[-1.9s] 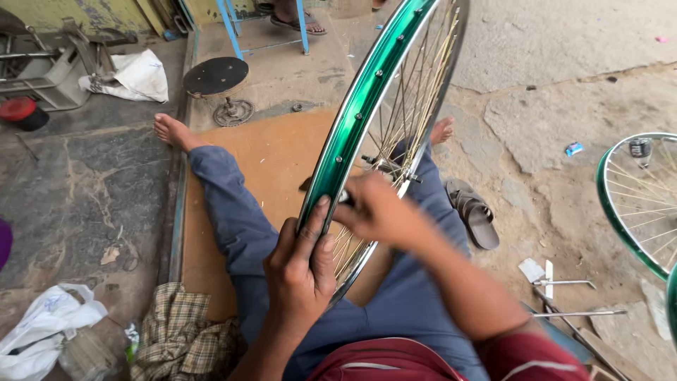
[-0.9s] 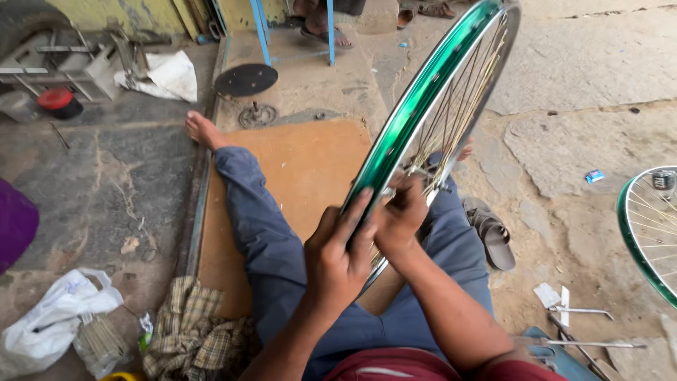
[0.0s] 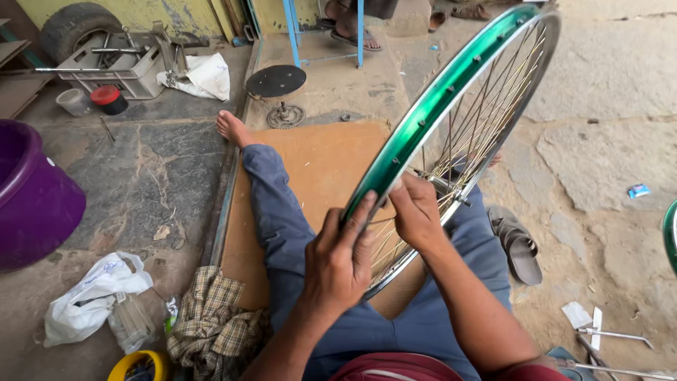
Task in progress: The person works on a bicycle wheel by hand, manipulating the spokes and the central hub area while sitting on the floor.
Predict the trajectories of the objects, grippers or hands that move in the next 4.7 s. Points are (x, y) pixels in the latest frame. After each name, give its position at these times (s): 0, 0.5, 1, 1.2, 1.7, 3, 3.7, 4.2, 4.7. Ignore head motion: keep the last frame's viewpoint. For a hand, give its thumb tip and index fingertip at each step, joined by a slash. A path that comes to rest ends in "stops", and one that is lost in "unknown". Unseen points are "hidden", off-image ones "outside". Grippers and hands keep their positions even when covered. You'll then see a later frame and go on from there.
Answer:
green-rimmed spoked bicycle wheel: (451, 150) (448, 140) (457, 134) (461, 127) (472, 119) (470, 138) (450, 164) (477, 145) (473, 131)
small round metal spoke wrench: (397, 184) hidden hidden hidden hidden (396, 212) (356, 188) (374, 189) (396, 193)
left hand: (371, 233)/(371, 194) (365, 224)/(366, 187) (374, 234)/(376, 198) (383, 238)/(381, 201) (387, 252)/(387, 217) (375, 240)/(380, 206) (329, 219)/(334, 186) (349, 219)/(355, 186) (358, 232)/(358, 198)
right hand: (391, 182)/(384, 200) (390, 211)/(390, 195) (401, 205)/(381, 183) (376, 222)/(376, 188) (388, 204)/(402, 194) (386, 228)/(374, 215) (351, 203)/(354, 169) (376, 178)/(389, 175) (400, 206)/(401, 194)

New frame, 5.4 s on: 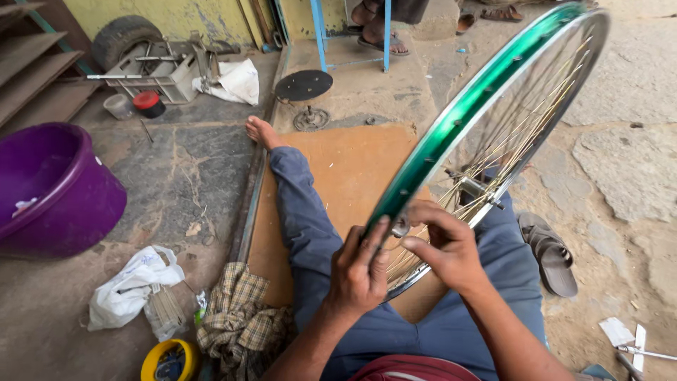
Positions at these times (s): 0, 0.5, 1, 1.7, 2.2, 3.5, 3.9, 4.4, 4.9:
green-rimmed spoked bicycle wheel: (481, 157) (489, 155) (485, 152) (478, 158) (462, 182) (481, 172) (477, 171) (478, 170) (484, 175)
small round metal spoke wrench: (400, 226) (403, 229) (399, 226) (391, 226) (380, 212) (410, 224) (412, 233) (406, 230) (406, 244)
left hand: (384, 244)/(383, 212) (391, 250)/(393, 218) (383, 250)/(383, 217) (375, 247)/(377, 216) (356, 239)/(360, 212) (393, 243)/(393, 210) (395, 256)/(397, 224) (390, 260)/(392, 228) (386, 274)/(388, 243)
right hand: (408, 243)/(409, 230) (405, 233)/(399, 211) (402, 238)/(404, 219) (389, 256)/(381, 232) (365, 234)/(370, 221) (389, 222)/(405, 208) (414, 250)/(406, 245) (388, 263)/(386, 244) (405, 267)/(397, 262)

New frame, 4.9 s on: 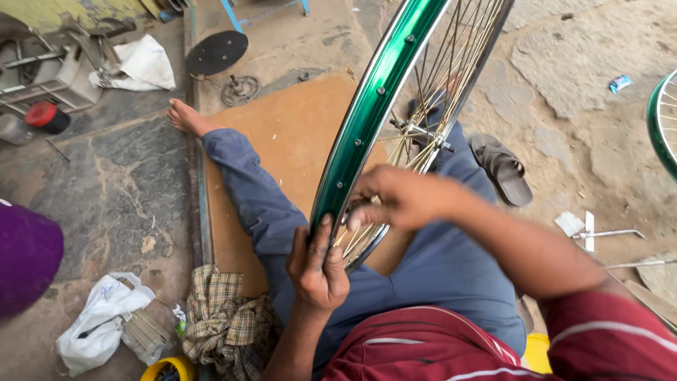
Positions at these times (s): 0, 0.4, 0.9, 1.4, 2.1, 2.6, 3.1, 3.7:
green-rimmed spoked bicycle wheel: (413, 122) (410, 118) (404, 126) (392, 119) (397, 130) (383, 136) (388, 133) (390, 131)
small round metal spoke wrench: (353, 210) (366, 203) (344, 210) (344, 212) (347, 183) (301, 178) (300, 181) (305, 180)
left hand: (336, 247)/(331, 215) (347, 235)/(340, 204) (329, 237)/(324, 207) (322, 236)/(317, 210) (334, 229)/(320, 199) (292, 209)/(277, 176) (285, 211)/(284, 177) (280, 215)/(279, 179)
right hand: (355, 234)/(349, 230) (362, 210)/(366, 200) (350, 199)/(358, 192) (332, 203)/(332, 193) (352, 194)/(345, 170) (307, 178)/(300, 161) (308, 172)/(300, 159) (304, 197)/(301, 173)

